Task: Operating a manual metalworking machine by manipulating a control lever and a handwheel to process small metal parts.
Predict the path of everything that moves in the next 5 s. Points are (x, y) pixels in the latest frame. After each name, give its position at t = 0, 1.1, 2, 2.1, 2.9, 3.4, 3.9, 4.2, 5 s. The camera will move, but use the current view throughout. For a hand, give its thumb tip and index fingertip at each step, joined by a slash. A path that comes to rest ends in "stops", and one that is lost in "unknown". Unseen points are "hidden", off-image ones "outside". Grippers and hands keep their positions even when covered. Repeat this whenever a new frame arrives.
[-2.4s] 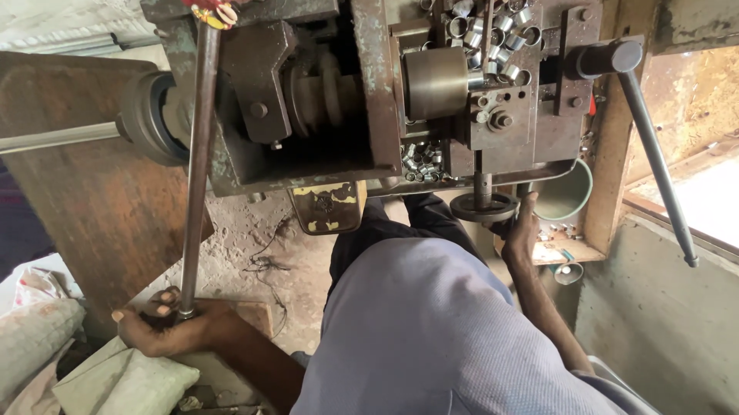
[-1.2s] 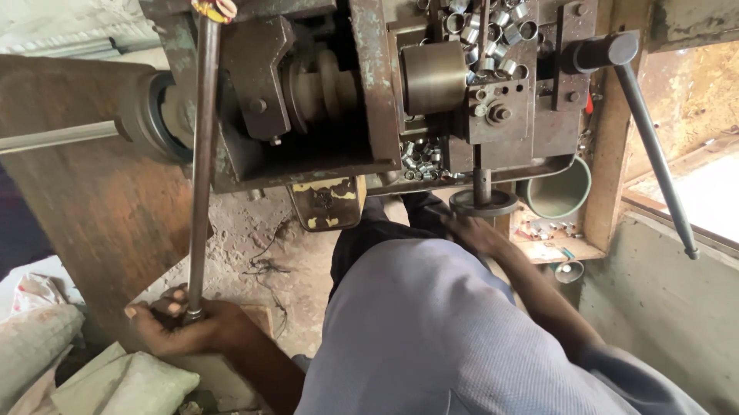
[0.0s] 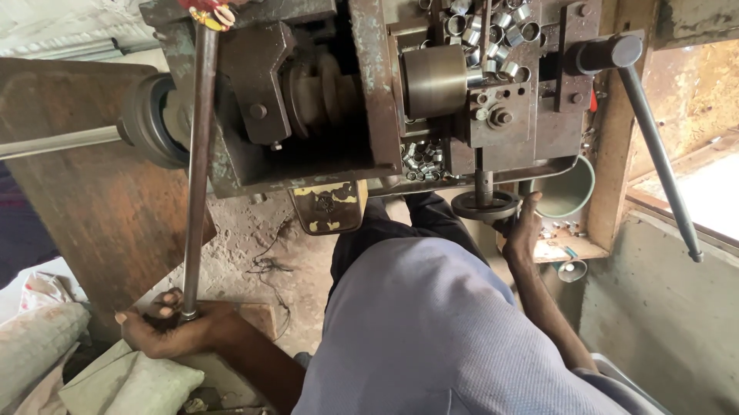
right hand: (541, 196)/(502, 198) (491, 230)/(484, 237) (455, 216)/(454, 229) (498, 210)/(478, 221) (542, 192)/(502, 196) (504, 220)/(492, 217) (453, 215)/(454, 218) (487, 207)/(481, 202) (539, 191)/(504, 197)

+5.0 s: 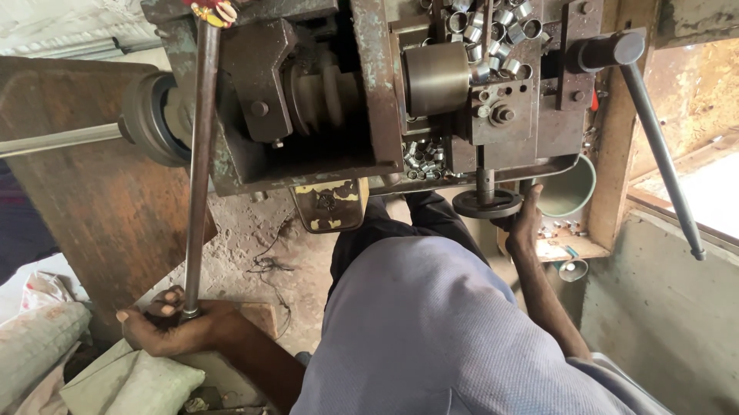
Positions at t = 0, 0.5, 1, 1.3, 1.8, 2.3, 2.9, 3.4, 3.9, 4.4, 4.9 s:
long steel control lever: (200, 166) (203, 162) (214, 169) (205, 166) (203, 165) (203, 167) (204, 165) (216, 165) (205, 165) stops
left hand: (159, 300)/(130, 310) (162, 297)/(134, 304) (193, 297)/(163, 321) (159, 295)/(127, 314) (165, 295)/(130, 314) (164, 296)/(131, 318) (168, 297)/(133, 317) (194, 295)/(161, 314) (168, 294)/(130, 313) stops
right hand: (541, 190)/(506, 196) (458, 211)/(450, 209) (478, 205)/(469, 200) (472, 225)/(466, 222) (507, 208)/(486, 220) (549, 193)/(507, 203) (468, 208)/(465, 210) (483, 212)/(472, 202) (504, 203)/(501, 192) (539, 194)/(503, 201) (543, 192)/(507, 204)

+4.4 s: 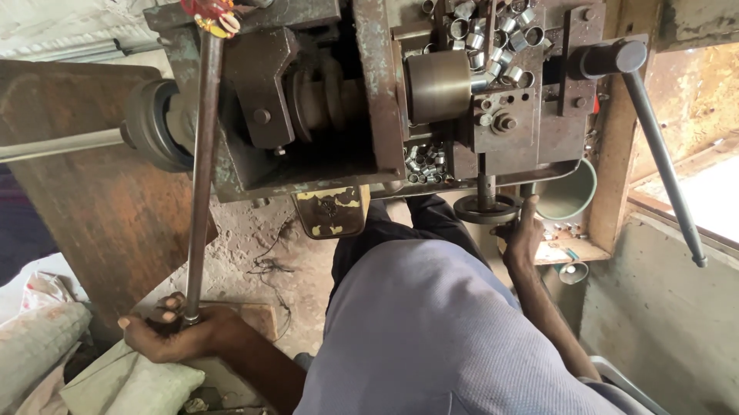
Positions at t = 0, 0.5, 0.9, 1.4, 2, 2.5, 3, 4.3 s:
left hand: (166, 302)/(128, 324) (165, 303)/(132, 324) (171, 300)/(133, 323) (187, 302)/(159, 323) (163, 300)/(131, 314) (165, 301)/(128, 322) (166, 300)/(130, 323) (157, 304)/(124, 322)
right hand: (538, 198)/(503, 204) (542, 195)/(506, 207) (454, 210)/(455, 220) (479, 216)/(462, 208) (481, 210)/(479, 203) (547, 199)/(506, 208) (547, 196)/(505, 209) (499, 224)/(489, 221)

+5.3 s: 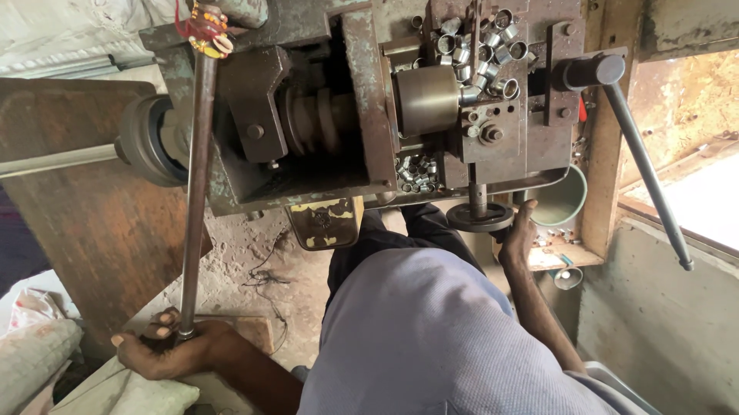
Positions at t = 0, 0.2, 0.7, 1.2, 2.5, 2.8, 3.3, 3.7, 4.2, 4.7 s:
left hand: (154, 319)/(119, 343) (156, 317)/(119, 341) (162, 320)/(126, 341) (155, 318)/(120, 336) (155, 318)/(120, 341) (159, 319)/(127, 334) (179, 317)/(148, 336) (161, 315)/(121, 337) (161, 317)/(123, 341) (156, 317)/(120, 342)
right hand: (536, 203)/(499, 216) (525, 209)/(494, 225) (501, 238)/(484, 243) (450, 227)/(447, 223) (536, 202)/(495, 207) (454, 221)/(451, 232) (458, 222)/(454, 217) (467, 240)/(465, 230) (499, 217)/(482, 233) (535, 203)/(497, 209)

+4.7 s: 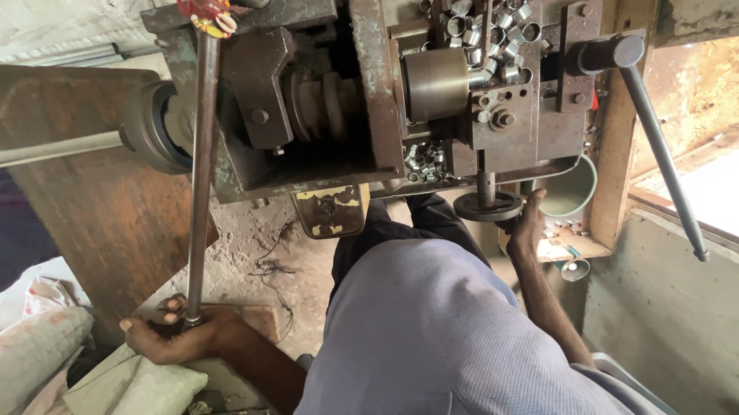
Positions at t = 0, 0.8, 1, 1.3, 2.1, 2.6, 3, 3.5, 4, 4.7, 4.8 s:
left hand: (162, 303)/(126, 327) (167, 305)/(132, 330) (180, 301)/(150, 322) (167, 304)/(130, 324) (167, 301)/(135, 325) (164, 305)/(128, 327) (161, 307)/(130, 325) (191, 307)/(159, 328) (158, 309)/(129, 325) (163, 305)/(134, 328) (163, 307)/(135, 329)
right hand: (546, 192)/(506, 200) (509, 231)/(494, 232) (461, 218)/(459, 205) (452, 219)/(464, 219) (544, 196)/(508, 200) (542, 193)/(504, 201) (470, 216)/(465, 214) (477, 212)/(463, 206) (499, 210)/(496, 199) (544, 199)/(507, 216) (545, 199)/(507, 215)

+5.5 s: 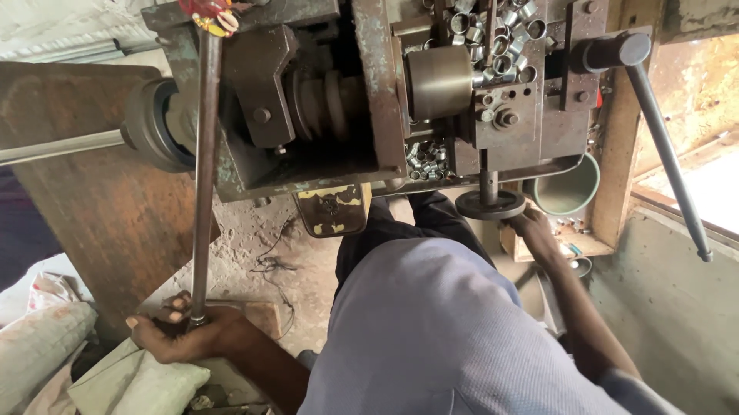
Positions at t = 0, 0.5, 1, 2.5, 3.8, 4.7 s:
left hand: (158, 323)/(154, 312) (172, 302)/(139, 323) (170, 302)/(132, 325) (177, 305)/(141, 327) (171, 303)/(137, 325) (170, 302)/(135, 318)
right hand: (510, 212)/(502, 208) (476, 209)/(470, 203) (457, 229)/(461, 221) (490, 231)/(480, 238) (551, 197)/(512, 203) (465, 210)/(466, 209)

